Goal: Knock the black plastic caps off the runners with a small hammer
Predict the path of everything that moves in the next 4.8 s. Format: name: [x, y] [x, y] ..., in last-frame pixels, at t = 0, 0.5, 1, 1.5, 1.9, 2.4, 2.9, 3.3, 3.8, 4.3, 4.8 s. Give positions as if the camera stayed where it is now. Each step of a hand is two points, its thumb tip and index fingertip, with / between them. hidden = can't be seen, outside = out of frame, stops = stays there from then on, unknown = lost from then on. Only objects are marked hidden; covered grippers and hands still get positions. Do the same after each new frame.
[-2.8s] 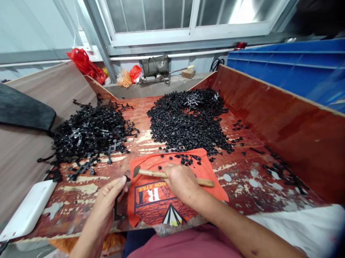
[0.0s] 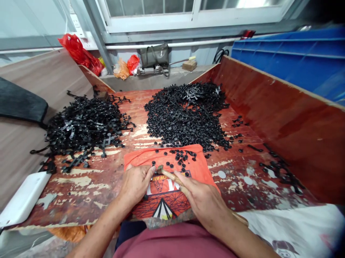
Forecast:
small hammer with green head and wooden handle: [175, 178] [176, 174] [174, 176] [175, 166] [176, 167] [179, 175] [179, 190] [180, 191] [180, 180] [166, 165] [174, 155]
black plastic cross-shaped runner: [148, 188] [148, 189] [147, 187] [159, 180] [158, 180] [140, 166] [149, 163] [150, 164] [149, 165] stops
left hand: [154, 167]/[148, 182] [153, 167]/[148, 181] [153, 167]/[146, 181] [157, 171]/[152, 157] [153, 172]/[151, 163] [150, 162]/[142, 169] [156, 158]/[148, 162] [155, 158]/[149, 162] [155, 159]/[149, 163] [153, 158]/[148, 160] [150, 159]/[147, 161]
right hand: [183, 187]/[170, 172] [184, 185]/[174, 166] [182, 184]/[172, 168] [167, 176]/[167, 174] [166, 179]/[168, 174] [178, 187]/[176, 189] [190, 201]/[179, 199] [190, 201]/[181, 201] [189, 187]/[175, 172] [175, 174]/[164, 157] [181, 163]/[172, 146]

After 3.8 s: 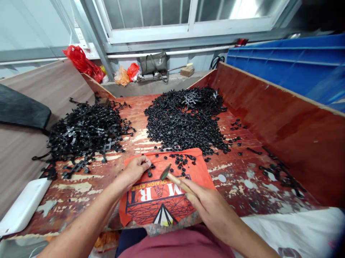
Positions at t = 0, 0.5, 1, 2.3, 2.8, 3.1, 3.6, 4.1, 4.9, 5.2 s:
small hammer with green head and wooden handle: [180, 184] [166, 170] [173, 159] [174, 161] [165, 172] [166, 165] [164, 171] [173, 168] [193, 161] [192, 164]
black plastic cross-shaped runner: [149, 169] [147, 170] [147, 170] [148, 169] [147, 171] [148, 170] [147, 170] [144, 172] [173, 180] [178, 181]
left hand: [155, 164]/[149, 167] [153, 163]/[148, 165] [150, 164]/[147, 166] [152, 164]/[148, 166] [152, 164]/[148, 166] [152, 164]/[147, 166] [153, 164]/[147, 166] [146, 164]/[144, 163] [171, 173]/[169, 171] [175, 172]/[174, 169]
right hand: [189, 191]/[175, 176] [175, 179]/[164, 162] [181, 168]/[172, 150] [180, 172]/[169, 154] [175, 177]/[162, 160] [175, 174]/[163, 156] [175, 177]/[164, 160] unknown

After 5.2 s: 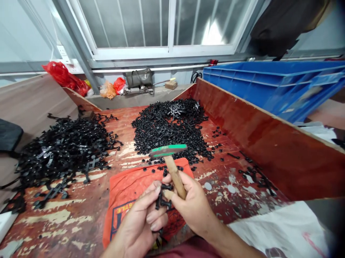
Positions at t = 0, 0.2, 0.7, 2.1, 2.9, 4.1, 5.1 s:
small hammer with green head and wooden handle: [176, 178] [174, 183] [191, 180] [160, 189] [145, 200] hidden [184, 188]
black plastic cross-shaped runner: [163, 197] [164, 200] [155, 205] [133, 201] [134, 201] [111, 114] [111, 114]
left hand: [160, 188]/[160, 184] [161, 193]/[161, 188] [150, 195]/[150, 194] [133, 194]/[127, 195] [133, 194]/[126, 197] [180, 134]/[178, 130] [145, 162]/[145, 160]
right hand: [166, 192]/[164, 183] [171, 195]/[161, 185] [175, 186]/[171, 183] [169, 198]/[155, 182] [157, 208]/[141, 192] unknown

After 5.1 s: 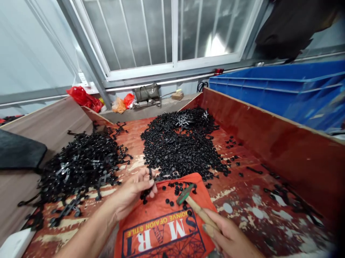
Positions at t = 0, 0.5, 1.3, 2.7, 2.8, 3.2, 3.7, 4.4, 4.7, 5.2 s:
small hammer with green head and wooden handle: [199, 211] [200, 212] [202, 212] [181, 208] [184, 202] [195, 201] [196, 205] [183, 205] [184, 201] [195, 197]
black plastic cross-shaped runner: [148, 186] [157, 214] [159, 210] [160, 210] [160, 209] [159, 211] [160, 211] [162, 211] [163, 211] [158, 210]
left hand: [156, 181]/[156, 178] [161, 206]/[163, 205] [161, 201]/[158, 215] [163, 204]/[158, 216] [163, 204]/[157, 217] [161, 203]/[161, 215] [164, 203]/[158, 217] [165, 204]/[158, 217] [165, 204]/[158, 217] [165, 201]/[162, 213]

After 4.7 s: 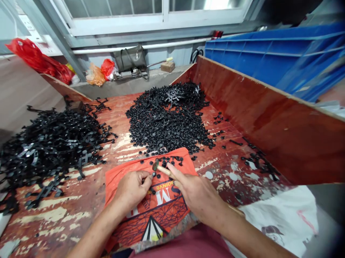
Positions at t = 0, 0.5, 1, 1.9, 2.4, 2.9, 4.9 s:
small hammer with green head and wooden handle: [169, 173] [180, 169] [177, 175] [150, 172] [145, 181] [173, 196] [162, 192]
black plastic cross-shaped runner: [148, 183] [144, 183] [139, 198] [92, 212] [101, 201] [123, 197] [134, 188]
left hand: [151, 177]/[143, 189] [150, 175]/[148, 185] [148, 187]/[144, 205] [99, 203]/[100, 202] [104, 199]/[101, 210] [136, 186]/[127, 200] [144, 186]/[135, 194]
right hand: [178, 182]/[167, 164] [189, 178]/[175, 162] [179, 186]/[175, 187] [156, 172]/[157, 175] [152, 186]/[148, 184] [183, 203]/[171, 194] [174, 198]/[161, 181]

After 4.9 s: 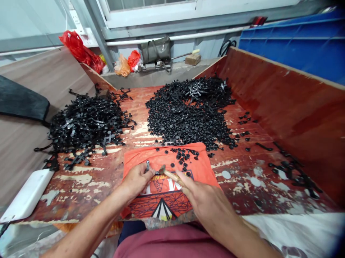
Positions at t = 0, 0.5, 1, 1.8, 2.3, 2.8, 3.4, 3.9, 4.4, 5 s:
small hammer with green head and wooden handle: [177, 178] [204, 180] [200, 191] [200, 185] [189, 174] [206, 159] [163, 156] [167, 161] [173, 166] [198, 172]
black plastic cross-shaped runner: [149, 171] [164, 167] [165, 172] [168, 172] [166, 173] [160, 160] [133, 167] [150, 160] [158, 172] [153, 162]
left hand: [159, 170]/[150, 176] [166, 168]/[161, 177] [168, 163]/[163, 173] [169, 163]/[163, 173] [167, 164]/[163, 173] [161, 154]/[162, 161] [137, 161]/[140, 162] [149, 154]/[145, 152] [157, 173]/[150, 149] [162, 164]/[160, 164]
right hand: [188, 186]/[176, 169] [211, 191]/[201, 170] [210, 201]/[198, 182] [211, 195]/[197, 175] [202, 182]/[191, 162] [208, 168]/[197, 153] [172, 158]/[169, 160] [166, 172]/[164, 168] [172, 179]/[172, 181] [205, 182]/[195, 178]

